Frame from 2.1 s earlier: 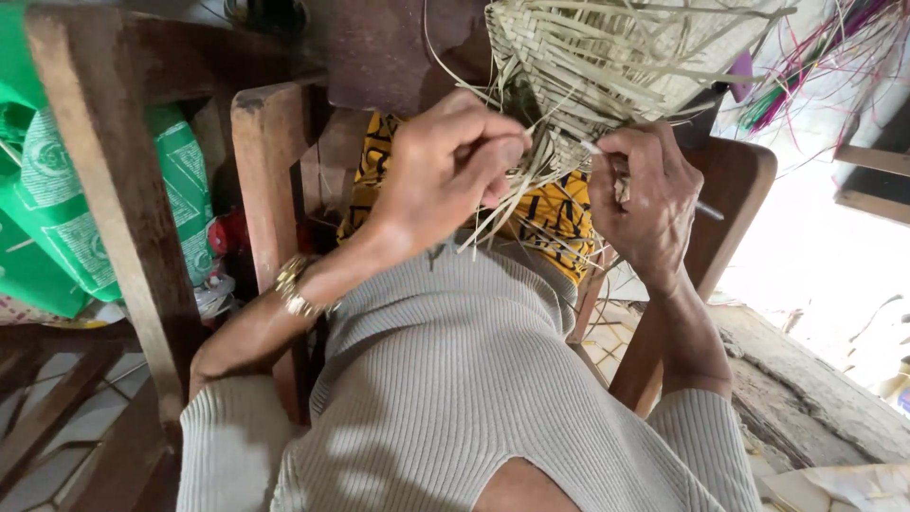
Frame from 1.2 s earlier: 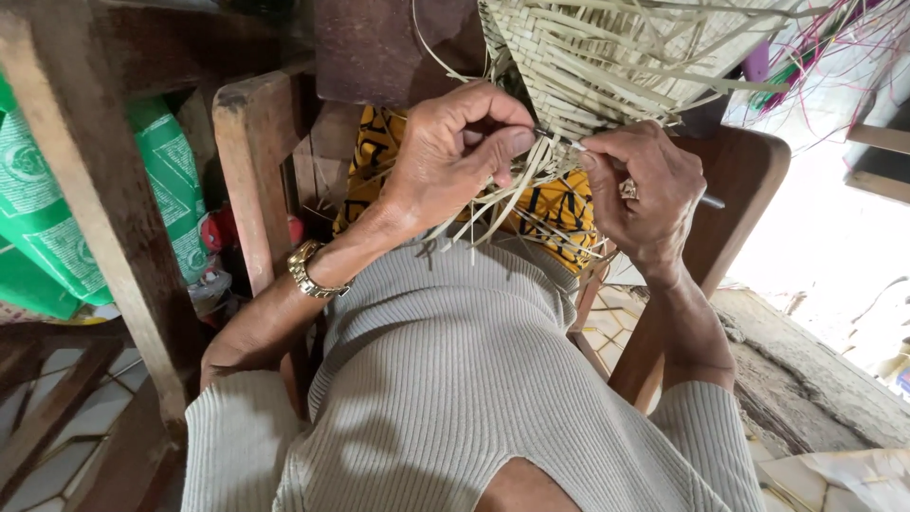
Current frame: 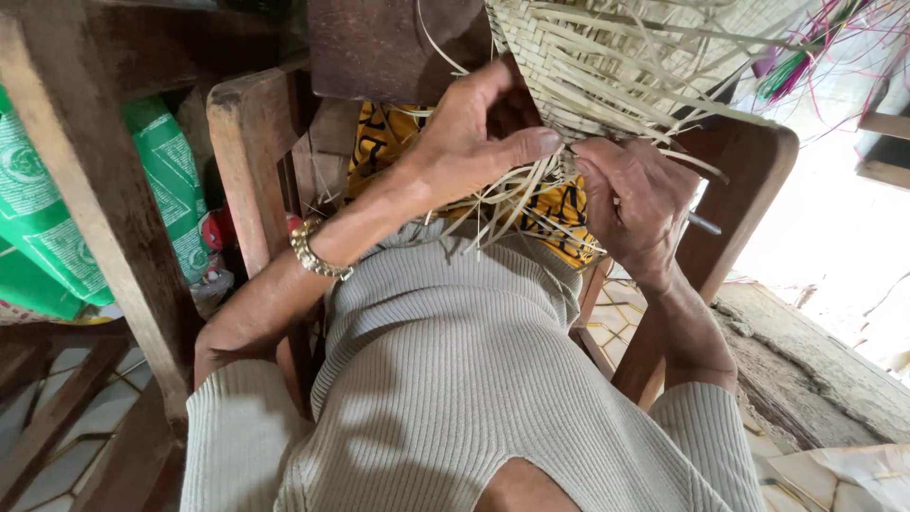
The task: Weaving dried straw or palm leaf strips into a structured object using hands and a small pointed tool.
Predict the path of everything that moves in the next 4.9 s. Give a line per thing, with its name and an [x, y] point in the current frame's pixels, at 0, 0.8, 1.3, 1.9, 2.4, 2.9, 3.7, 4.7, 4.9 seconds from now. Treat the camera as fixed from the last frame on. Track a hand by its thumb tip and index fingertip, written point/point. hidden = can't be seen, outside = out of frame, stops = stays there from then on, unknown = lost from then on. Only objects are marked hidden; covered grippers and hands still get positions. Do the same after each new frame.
woven palm leaf basket: [611, 60] [609, 70] [613, 74] [617, 74] [610, 74] [624, 57] [630, 46] [602, 39] [602, 38]
thin metal weaving tool: [697, 222] [717, 245] [717, 248] [725, 267] [783, 334] [785, 362] [748, 244] [708, 188] [702, 189]
left hand: [556, 143]/[509, 87] [569, 153]/[574, 151] [561, 152]/[539, 169] [570, 151]/[567, 152] [569, 132]/[561, 143] [572, 115]/[563, 132] [564, 117]/[553, 144] [548, 111]/[506, 127] [546, 110]/[528, 125]
right hand: [595, 147]/[583, 150] [635, 174]/[595, 157] [629, 179]/[599, 154] [642, 189]/[612, 166] [732, 226]/[731, 200] [767, 253]/[764, 217] [647, 178]/[613, 160] [609, 136]/[572, 114] [602, 131]/[570, 113]

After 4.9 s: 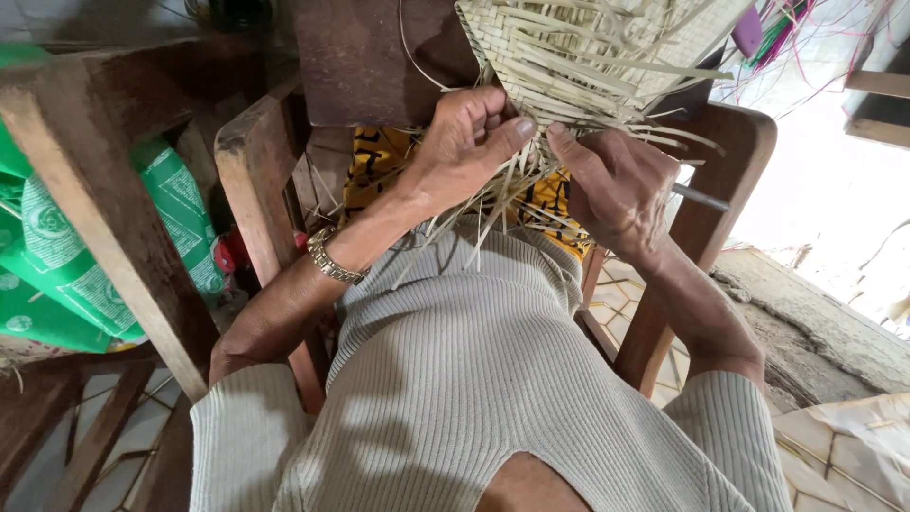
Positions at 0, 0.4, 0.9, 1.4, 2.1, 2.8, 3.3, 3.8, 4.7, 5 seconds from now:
woven palm leaf basket: [583, 57] [586, 54] [601, 55] [599, 53] [597, 53] [603, 36] [586, 52] [586, 66] [587, 75] [590, 80]
thin metal weaving tool: [685, 192] [684, 185] [689, 185] [688, 182] [692, 166] [685, 161] [674, 182] [680, 203] [674, 218] [680, 221]
left hand: [534, 127]/[519, 143] [499, 121]/[506, 116] [538, 133]/[541, 128] [530, 129]/[526, 130] [532, 124]/[525, 128] [527, 121]/[518, 122] [545, 122]/[491, 133] [534, 149]/[518, 161] [549, 157]/[520, 162] [539, 157]/[512, 168]
right hand: [589, 140]/[558, 129] [591, 128]/[552, 121] [596, 125]/[567, 125] [582, 121]/[568, 121] [574, 116]/[566, 120] [563, 113]/[560, 119] [582, 138]/[548, 134] [599, 156]/[555, 135] [600, 168]/[563, 150] [598, 171]/[559, 154]

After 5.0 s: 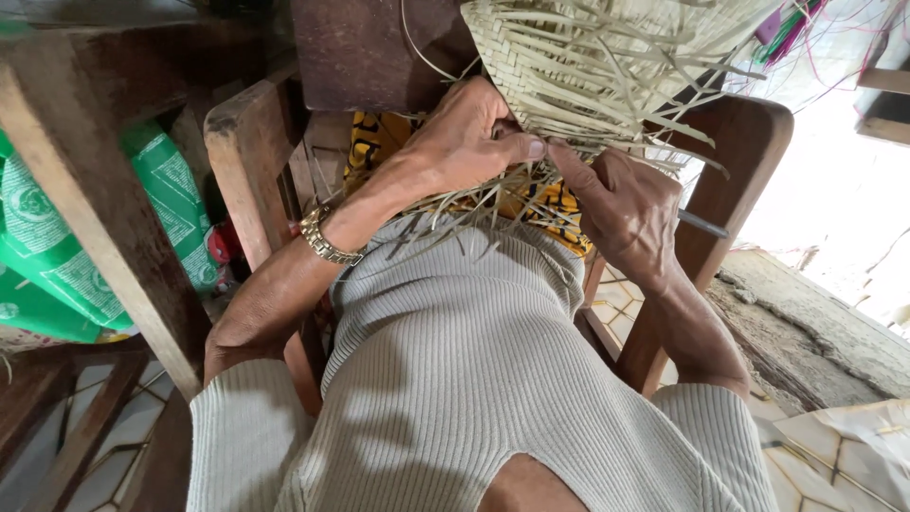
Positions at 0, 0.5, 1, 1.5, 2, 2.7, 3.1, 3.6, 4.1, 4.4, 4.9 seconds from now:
woven palm leaf basket: [597, 68] [595, 69] [603, 71] [603, 70] [604, 68] [594, 70] [584, 69] stops
thin metal weaving tool: [688, 218] [681, 225] [693, 245] [693, 245] [685, 263] [734, 247] [728, 233] [717, 219] [730, 221] [742, 209] [702, 188]
left hand: [543, 149]/[515, 159] [560, 157]/[500, 158] [557, 161]/[494, 160] [555, 162]/[526, 181] [576, 148]/[560, 161] [559, 131]/[527, 159] [556, 135]/[535, 154] [543, 133]/[523, 158] [544, 136]/[527, 152] [541, 130]/[523, 152] [538, 133]/[534, 150]
right hand: [604, 165]/[564, 146] [599, 162]/[577, 151] [611, 185]/[568, 154] [622, 189]/[585, 163] [637, 193]/[617, 163] [640, 173]/[610, 164] [597, 152]/[595, 135] [600, 142]/[566, 139] [601, 145]/[566, 140] [588, 144]/[553, 136] [604, 145]/[566, 135]

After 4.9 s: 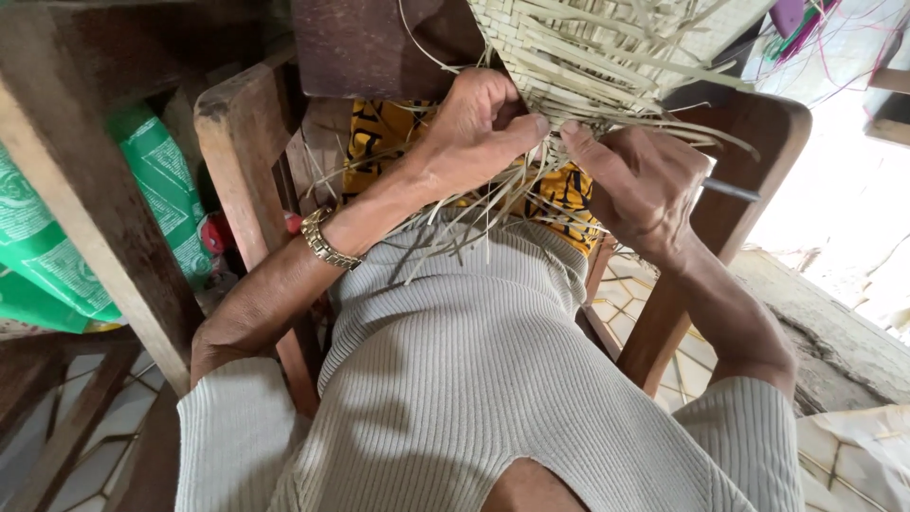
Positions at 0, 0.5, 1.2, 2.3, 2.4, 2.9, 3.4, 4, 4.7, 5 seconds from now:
woven palm leaf basket: [594, 57] [600, 56] [605, 49] [642, 14] [645, 13] [666, 16] outside outside [633, 34] [633, 34]
thin metal weaving tool: [718, 186] [716, 197] [715, 196] [712, 174] [709, 176] [655, 151] stops
purple-handled knife: [786, 17] [786, 17] [786, 17] [786, 17] [786, 17] [786, 17] outside outside [584, 103] [618, 139]
single dried palm strip: hidden hidden hidden hidden hidden [577, 14] outside outside [555, 24] [680, 40]
left hand: [547, 124]/[543, 142] [553, 133]/[555, 132] [554, 131]/[568, 118] [534, 104]/[569, 108] [554, 141]/[569, 148] [556, 130]/[563, 128] [563, 128]/[568, 114] [550, 117]/[551, 106] [571, 166]/[580, 157] [566, 183]/[592, 189]
right hand: [616, 139]/[577, 128] [625, 152]/[581, 134] [606, 136]/[577, 143] [599, 100]/[593, 92] [596, 108]/[589, 99] [781, 81]/[740, 82] outside outside [601, 151]/[603, 146] [612, 179]/[635, 164]

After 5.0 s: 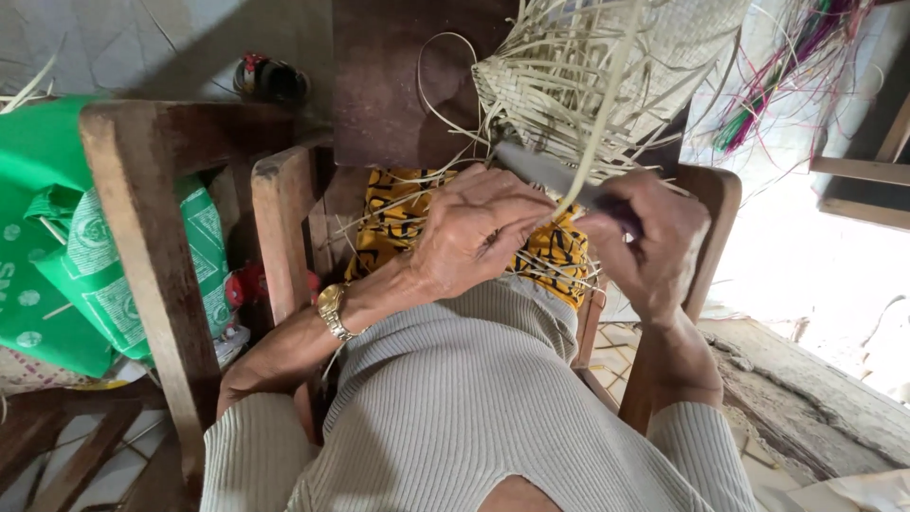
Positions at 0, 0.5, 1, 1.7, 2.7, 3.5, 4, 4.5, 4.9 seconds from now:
woven palm leaf basket: [604, 78] [604, 78] [604, 78] [604, 78] [604, 78] [604, 78] [582, 114] [568, 110] [565, 115]
thin metal weaving tool: [611, 203] [611, 203] [611, 203] [611, 203] [611, 203] [611, 203] [580, 187] stops
purple-handled knife: [576, 188] [548, 238] [553, 246] [563, 215] hidden [534, 276] stops
single dried palm strip: [604, 114] [465, 119] [397, 131] [620, 176] hidden hidden hidden hidden hidden
left hand: [535, 212]/[554, 215] [521, 203]/[534, 214] [490, 199]/[516, 184] [523, 238]/[543, 242] outside/[32, 265] [173, 207]/[153, 214] [542, 184]/[545, 190] [530, 187]/[529, 186] [514, 178]/[513, 186]
right hand: [572, 213]/[592, 206] [546, 244]/[555, 255] [568, 259]/[569, 265] [557, 239]/[559, 246] [507, 297]/[514, 295] [588, 242]/[588, 236] [577, 187]/[587, 183] [581, 190]/[585, 184] [581, 193]/[588, 192]

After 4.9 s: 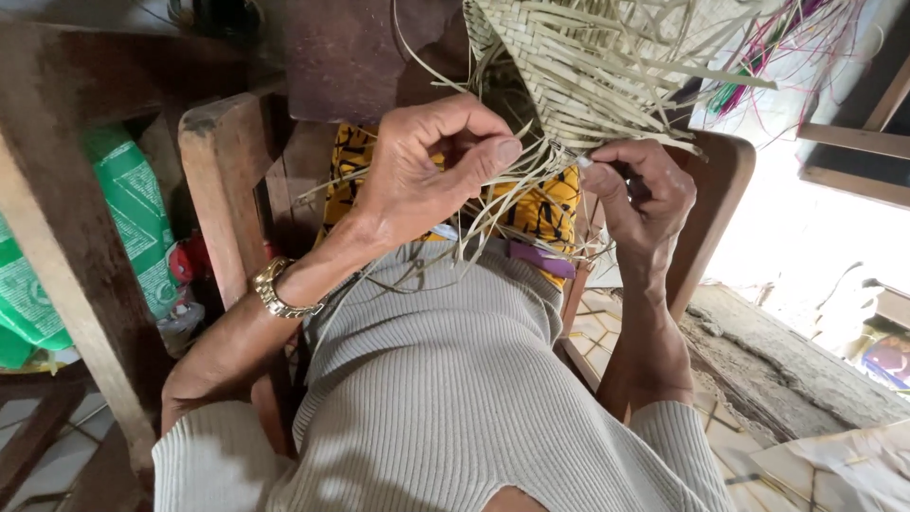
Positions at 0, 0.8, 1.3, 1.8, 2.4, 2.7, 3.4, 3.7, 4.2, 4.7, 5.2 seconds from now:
woven palm leaf basket: [597, 68] [593, 75] [596, 81] [595, 85] [598, 91] [596, 92] [606, 96] [602, 93] [595, 90] [594, 91] [589, 98]
thin metal weaving tool: [584, 162] [582, 167] [582, 169] [579, 169] [582, 169] [580, 171] [672, 242] [673, 246] [678, 251] [683, 254] [690, 269]
left hand: [516, 148]/[512, 157] [534, 154]/[531, 167] [537, 147]/[539, 153] [548, 149]/[534, 159] [547, 150]/[541, 151] [548, 150]/[537, 156] [546, 149]/[521, 142] [555, 158]/[535, 171] [549, 159]/[556, 163] [552, 157]/[563, 159] [562, 175]/[549, 189]
right hand: [586, 164]/[594, 163] [587, 161]/[589, 163] [589, 165]/[592, 165] [584, 167]/[586, 167] [589, 166]/[589, 169] [585, 166]/[583, 172] [578, 169]/[576, 170] [597, 170]/[581, 159] [616, 190]/[578, 164] [609, 192]/[578, 168] [609, 198]/[588, 182]

